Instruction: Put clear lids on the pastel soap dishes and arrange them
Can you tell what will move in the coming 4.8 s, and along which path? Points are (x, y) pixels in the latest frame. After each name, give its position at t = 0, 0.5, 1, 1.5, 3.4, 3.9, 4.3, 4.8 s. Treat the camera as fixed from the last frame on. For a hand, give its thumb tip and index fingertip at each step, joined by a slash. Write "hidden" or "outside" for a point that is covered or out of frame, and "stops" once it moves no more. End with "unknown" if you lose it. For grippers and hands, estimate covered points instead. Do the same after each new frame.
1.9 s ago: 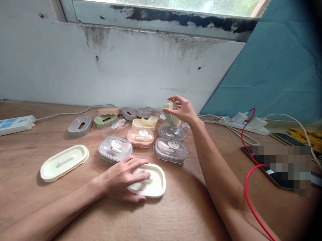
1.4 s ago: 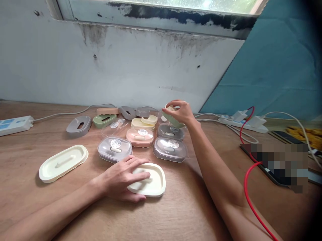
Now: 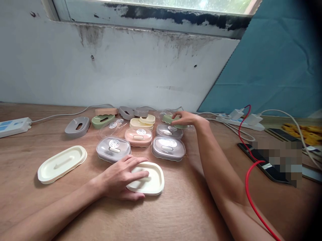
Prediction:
green slotted soap tray: (174, 120) (176, 107) (168, 108) (146, 171) (148, 175) stops
cream soap dish base: (146, 178) (146, 178) (146, 176) (143, 187) hidden hidden hidden hidden
clear lid with sticker: (185, 125) (185, 125) (185, 125) (185, 125) (185, 125) (180, 137) (176, 147) (172, 160)
left hand: (144, 195)/(149, 175) (143, 195)/(149, 174) (138, 191)/(147, 169) (141, 195)/(143, 149) (142, 192)/(149, 160) (142, 192)/(150, 162) (142, 192)/(149, 159) (140, 191)/(140, 149)
right hand: (171, 125)/(174, 121) (173, 114)/(177, 105) (169, 112)/(163, 104) unknown

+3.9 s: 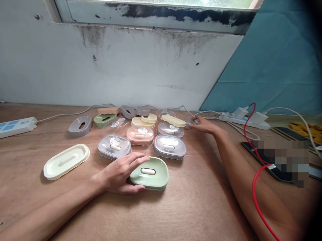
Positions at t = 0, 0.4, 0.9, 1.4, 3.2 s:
green slotted soap tray: (149, 173) (149, 172) (148, 171) (145, 172) (144, 154)
clear lid with sticker: (186, 128) (182, 136) (169, 157) (145, 168) (144, 151)
grey slotted soap tray: (80, 125) (80, 125) (80, 125) (80, 125) (81, 116)
left hand: (143, 189)/(151, 160) (144, 188)/(150, 157) (141, 188)/(141, 147) (141, 187)/(143, 149) (90, 116)/(86, 112)

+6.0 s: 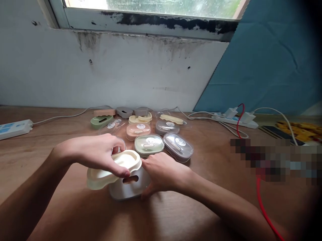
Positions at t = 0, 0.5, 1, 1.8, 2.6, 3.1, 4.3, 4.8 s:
grey slotted soap tray: (131, 182) (181, 160) (147, 170) (141, 174) (144, 172) (140, 172) (137, 173) (141, 175)
cream soap dish base: (136, 175) (136, 178) (131, 183) hidden hidden hidden hidden hidden
clear lid with sticker: (109, 128) (109, 128) (109, 128) (109, 128) (109, 128) hidden (136, 164) (141, 172)
right hand: (143, 194)/(140, 170) (196, 174)/(190, 152) (160, 188)/(161, 163) (155, 190)/(148, 164) (149, 187)/(154, 169) (151, 190)/(155, 171) unknown

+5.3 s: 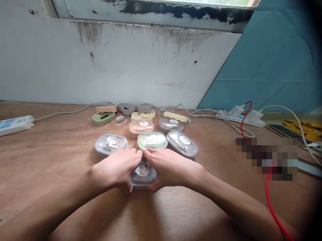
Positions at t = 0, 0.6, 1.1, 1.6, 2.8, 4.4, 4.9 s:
grey slotted soap tray: (143, 174) (144, 174) (144, 175) (145, 173) (94, 133) stops
clear lid with sticker: (143, 171) (144, 171) (144, 171) (145, 170) (94, 129) stops
cream wavy-edged soap dish base: (175, 116) (175, 116) (175, 116) (175, 116) (175, 116) (169, 109) (138, 177)
left hand: (127, 192)/(137, 164) (133, 191)/(140, 164) (134, 194)/(140, 164) (133, 192)/(144, 162) (102, 110)/(102, 117) (111, 119)/(108, 121) (102, 111)/(101, 119)
right hand: (151, 190)/(147, 165) (156, 191)/(148, 164) (154, 189)/(145, 163) (150, 194)/(143, 161) (173, 154)/(166, 134) (181, 114)/(181, 113) (158, 184)/(151, 171)

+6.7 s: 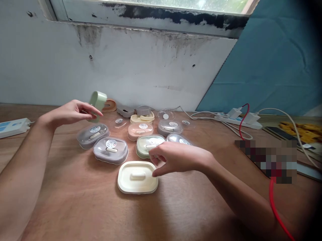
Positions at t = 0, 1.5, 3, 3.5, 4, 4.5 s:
cream wavy-edged soap dish base: (138, 177) (139, 193) (141, 195) hidden hidden hidden
green slotted soap tray: (97, 106) (143, 179) stops
left hand: (96, 116)/(100, 116) (127, 201)/(136, 169) (131, 199)/(141, 164) (130, 200)/(141, 167) (130, 198)/(141, 164) (133, 198)/(142, 164)
right hand: (153, 179)/(161, 166) (147, 193)/(147, 169) (146, 202)/(147, 165) (145, 202)/(147, 165) (147, 198)/(148, 165) (150, 200)/(147, 164)

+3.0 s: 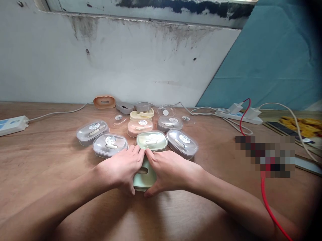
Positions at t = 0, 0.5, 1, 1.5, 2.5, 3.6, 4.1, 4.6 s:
green slotted soap tray: (144, 175) (144, 175) (144, 174) (144, 174) (142, 173) (141, 172) (138, 172) (137, 172)
clear lid with sticker: (186, 120) (186, 120) (186, 120) (186, 120) (188, 119) (147, 170) (139, 168) (137, 169)
left hand: (131, 194)/(141, 160) (130, 195)/(141, 163) (131, 193)/(141, 160) (133, 193)/(142, 159) (137, 189)/(138, 165) (123, 181)/(124, 159) (120, 178)/(125, 161) (119, 178)/(123, 161)
right hand: (146, 196)/(147, 161) (145, 196)/(147, 161) (147, 193)/(148, 161) (150, 194)/(147, 159) (185, 120)/(185, 112) (158, 189)/(140, 157) (146, 190)/(133, 157) (145, 190)/(130, 160)

